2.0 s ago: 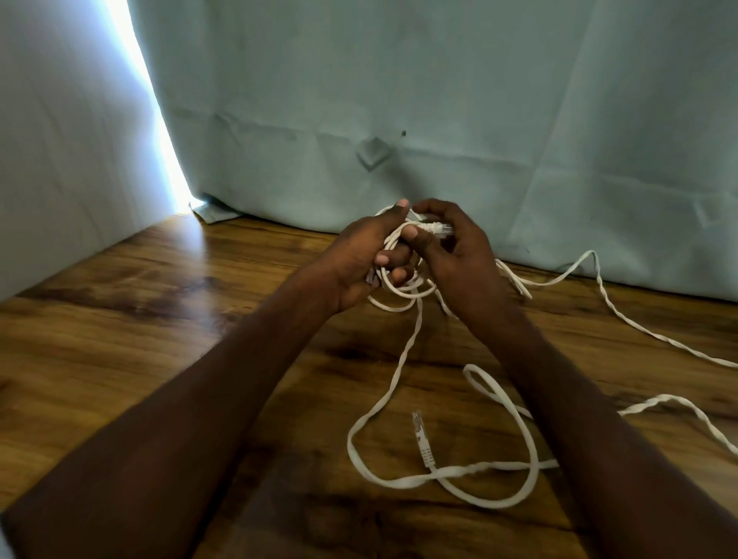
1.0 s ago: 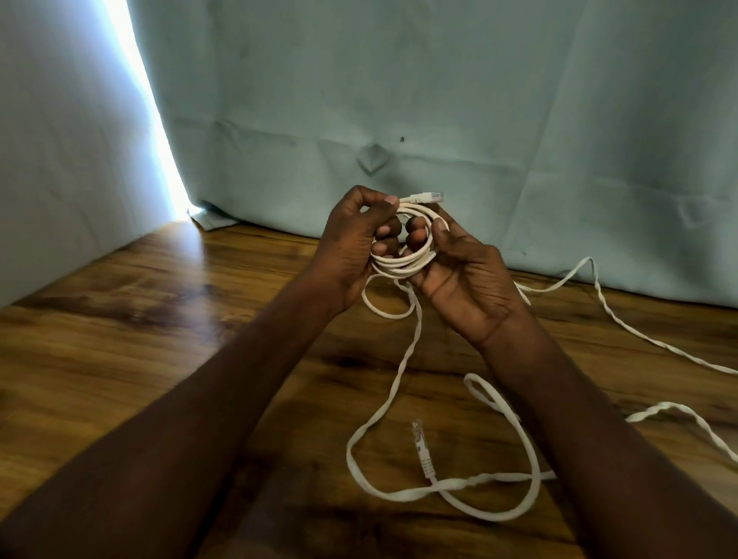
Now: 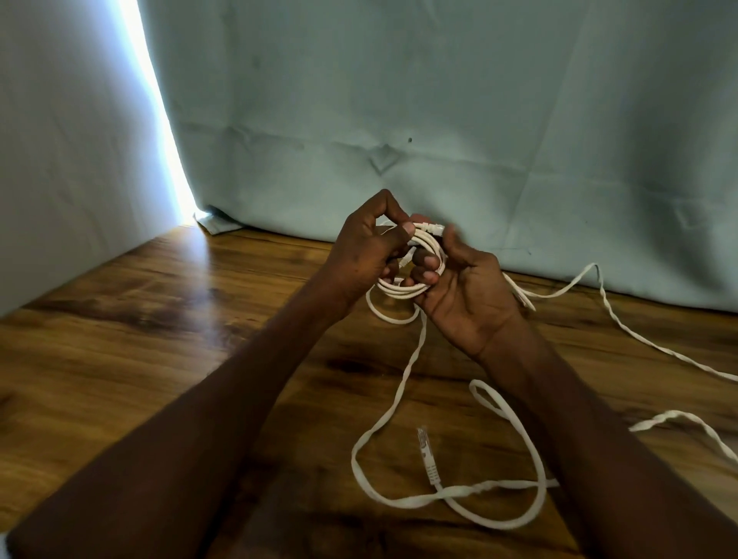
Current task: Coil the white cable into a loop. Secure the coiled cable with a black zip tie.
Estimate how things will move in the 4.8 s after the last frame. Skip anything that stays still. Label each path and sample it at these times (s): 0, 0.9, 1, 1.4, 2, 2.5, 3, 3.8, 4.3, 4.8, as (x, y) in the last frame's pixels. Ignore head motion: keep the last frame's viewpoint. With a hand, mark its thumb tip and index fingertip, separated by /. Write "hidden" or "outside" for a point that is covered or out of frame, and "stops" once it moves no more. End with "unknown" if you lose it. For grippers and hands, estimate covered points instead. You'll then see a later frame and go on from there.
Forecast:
white ethernet cable: (413, 263) (426, 265) (424, 264) (415, 261) (437, 251) (670, 297) outside (680, 339) outside outside
twisted white ethernet cable: (676, 414) (676, 414) (676, 414) (676, 414) (676, 414) (676, 414) (728, 461) (606, 404) (545, 355) (545, 355)
left hand: (408, 225)/(401, 228) (415, 229)/(412, 231) (415, 228)/(411, 230) (404, 230)/(408, 229) (424, 221)/(415, 220) (640, 244)/(628, 241) outside (675, 311)/(667, 311) outside outside
right hand: (437, 231)/(408, 221) (449, 231)/(426, 238) (448, 232)/(428, 235) (447, 231)/(435, 236) (463, 217)/(448, 212) outside outside (663, 403)/(640, 384) outside outside

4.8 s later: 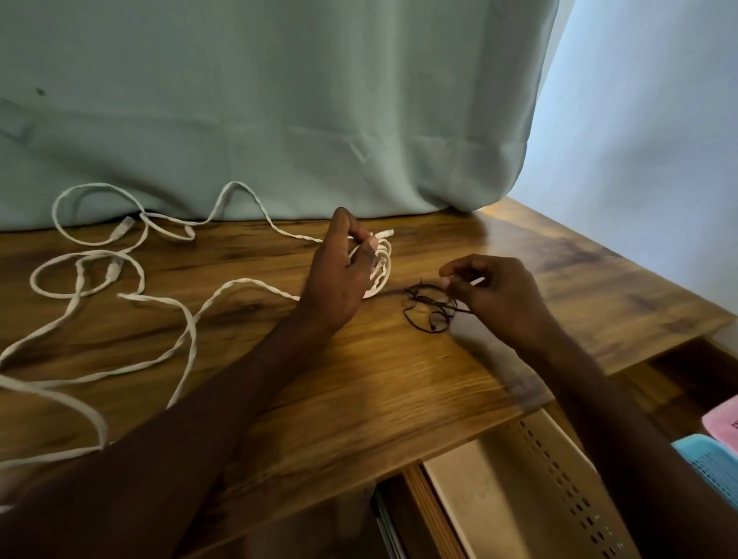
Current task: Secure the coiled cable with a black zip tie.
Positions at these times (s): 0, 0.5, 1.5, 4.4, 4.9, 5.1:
white ethernet cable: (377, 265) (385, 271) (373, 267) (212, 161) (246, 222) (228, 228)
black zip tie: (438, 302) (429, 299) (464, 236) (262, 221) (260, 176) (272, 200)
bunch of black zip ties: (429, 309) (425, 312) (438, 319) stops
left hand: (371, 237)/(366, 238) (380, 245)/(375, 246) (394, 302)/(427, 276) (262, 183)/(253, 196) (276, 245)/(269, 225) (226, 207)/(208, 196)
right hand: (446, 280)/(443, 274) (433, 291)/(432, 287) (443, 222)/(442, 210) (279, 208)/(268, 209) (270, 177)/(257, 180) (287, 205)/(276, 205)

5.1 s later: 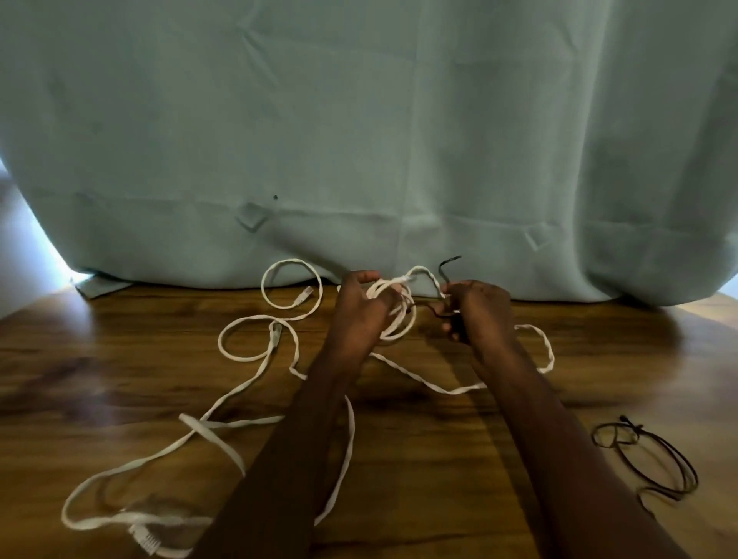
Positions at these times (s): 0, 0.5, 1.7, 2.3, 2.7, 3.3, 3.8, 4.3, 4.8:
white ethernet cable: (394, 309) (400, 296) (362, 292) (384, 285) (392, 287) (406, 294) (401, 285) (373, 284) (377, 289)
black zip tie: (443, 288) (412, 352) (389, 281) (383, 301) (395, 292) (416, 290) (393, 258) (357, 261) (364, 263)
left hand: (396, 290)/(381, 278) (397, 269)/(391, 279) (325, 258)/(333, 269) (364, 252)/(350, 238) (368, 256)/(380, 278) (392, 273)/(403, 294) (384, 272)/(392, 283) (354, 263)/(363, 276) (356, 267)/(363, 283)
right hand: (453, 292)/(441, 290) (409, 300)/(406, 328) (413, 283)/(409, 277) (386, 299)/(393, 295) (399, 296)/(405, 287) (406, 299)/(421, 282) (399, 294)/(416, 276) (384, 303)/(384, 265) (376, 307)/(366, 294)

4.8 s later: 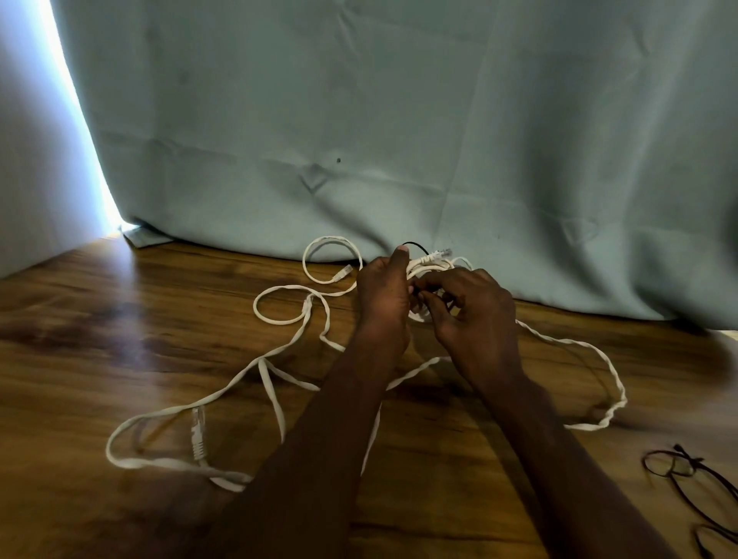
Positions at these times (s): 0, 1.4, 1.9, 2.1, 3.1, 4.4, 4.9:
white ethernet cable: (424, 277) (433, 298) (445, 316) (451, 323) (458, 340) (448, 348) (455, 336)
black zip tie: (417, 247) (433, 259) (437, 243) (462, 240) (481, 297) (476, 316) (471, 305)
left hand: (406, 250)/(412, 268) (410, 265)/(431, 279) (438, 259)/(437, 270) (452, 268)/(459, 262) (477, 291)/(478, 282) (467, 285)/(476, 278) (463, 273)/(469, 264)
right hand: (425, 294)/(417, 279) (446, 283)/(445, 277) (452, 281)/(450, 274) (465, 278)/(461, 274) (496, 272)/(497, 266) (479, 272)/(474, 269) (484, 278)/(479, 262)

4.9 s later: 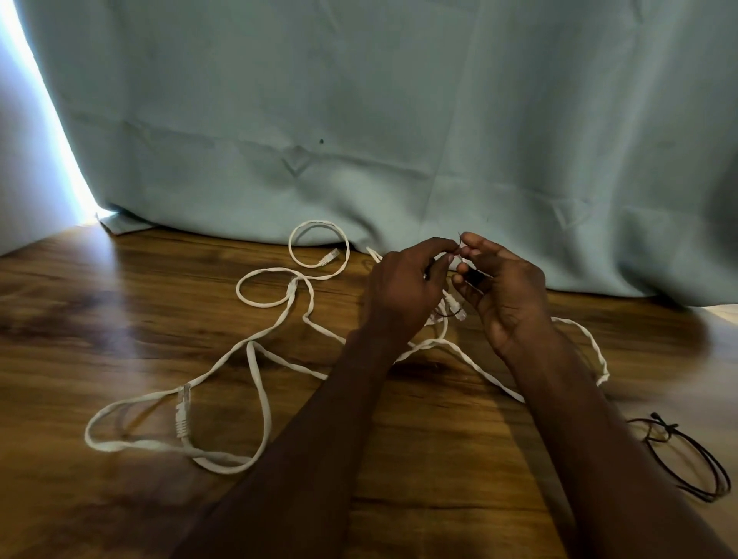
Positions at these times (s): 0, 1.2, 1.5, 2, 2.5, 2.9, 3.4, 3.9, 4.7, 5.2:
white ethernet cable: (442, 313) (437, 320) (437, 321) (432, 309) (440, 318) (442, 304) (431, 288) (423, 273) (427, 265) (424, 277)
black zip tie: (457, 282) (466, 289) (465, 290) (449, 277) (466, 261) (500, 259) (439, 265) (423, 257) (431, 259) (427, 268)
left hand: (448, 250)/(454, 241) (445, 259)/(457, 252) (447, 259)/(455, 255) (441, 248)/(444, 250) (453, 261)/(455, 263) (450, 260)/(448, 271) (418, 228)/(411, 250) (408, 250)/(416, 246) (419, 255)/(416, 242) (417, 263)/(420, 255)
right hand: (469, 255)/(465, 239) (478, 250)/(475, 242) (475, 247)/(471, 242) (462, 247)/(453, 244) (491, 232)/(491, 229) (571, 224)/(575, 222) (447, 253)/(442, 255) (434, 264)/(425, 260) (439, 260)/(428, 263) (440, 262)/(431, 265)

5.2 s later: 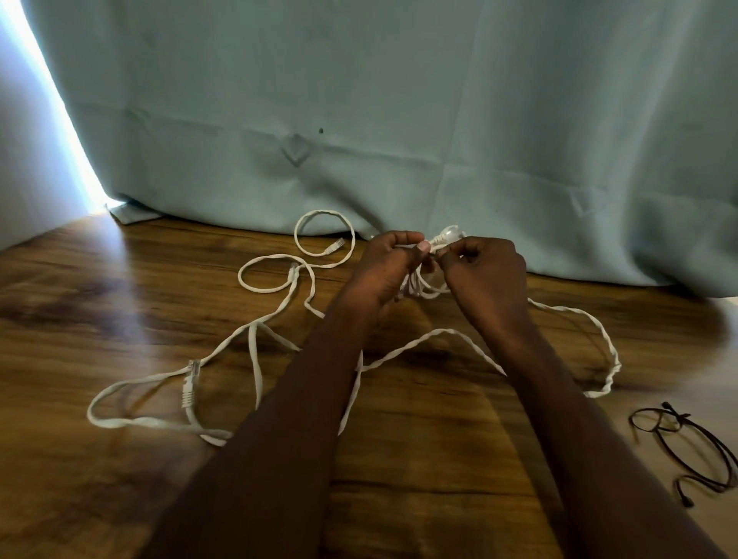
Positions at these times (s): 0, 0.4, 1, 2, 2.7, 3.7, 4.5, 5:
white ethernet cable: (429, 265) (440, 265) (435, 263) (448, 287) (447, 295) (445, 276) (437, 273) (425, 283)
black zip tie: (432, 256) (448, 262) (444, 257) (450, 257) (451, 223) (445, 290) (437, 281) (423, 256)
left hand: (423, 250)/(425, 243) (440, 262)/(452, 243) (434, 254)/(447, 237) (432, 272)/(451, 251) (449, 271)/(438, 250) (433, 240)/(443, 243) (428, 236)/(436, 236) (422, 249)/(426, 249)
right hand: (445, 248)/(436, 252) (446, 253)/(446, 254) (444, 260)/(439, 251) (461, 252)/(456, 261) (489, 234)/(488, 206) (446, 264)/(438, 250) (446, 255)/(443, 247) (433, 257)/(427, 248)

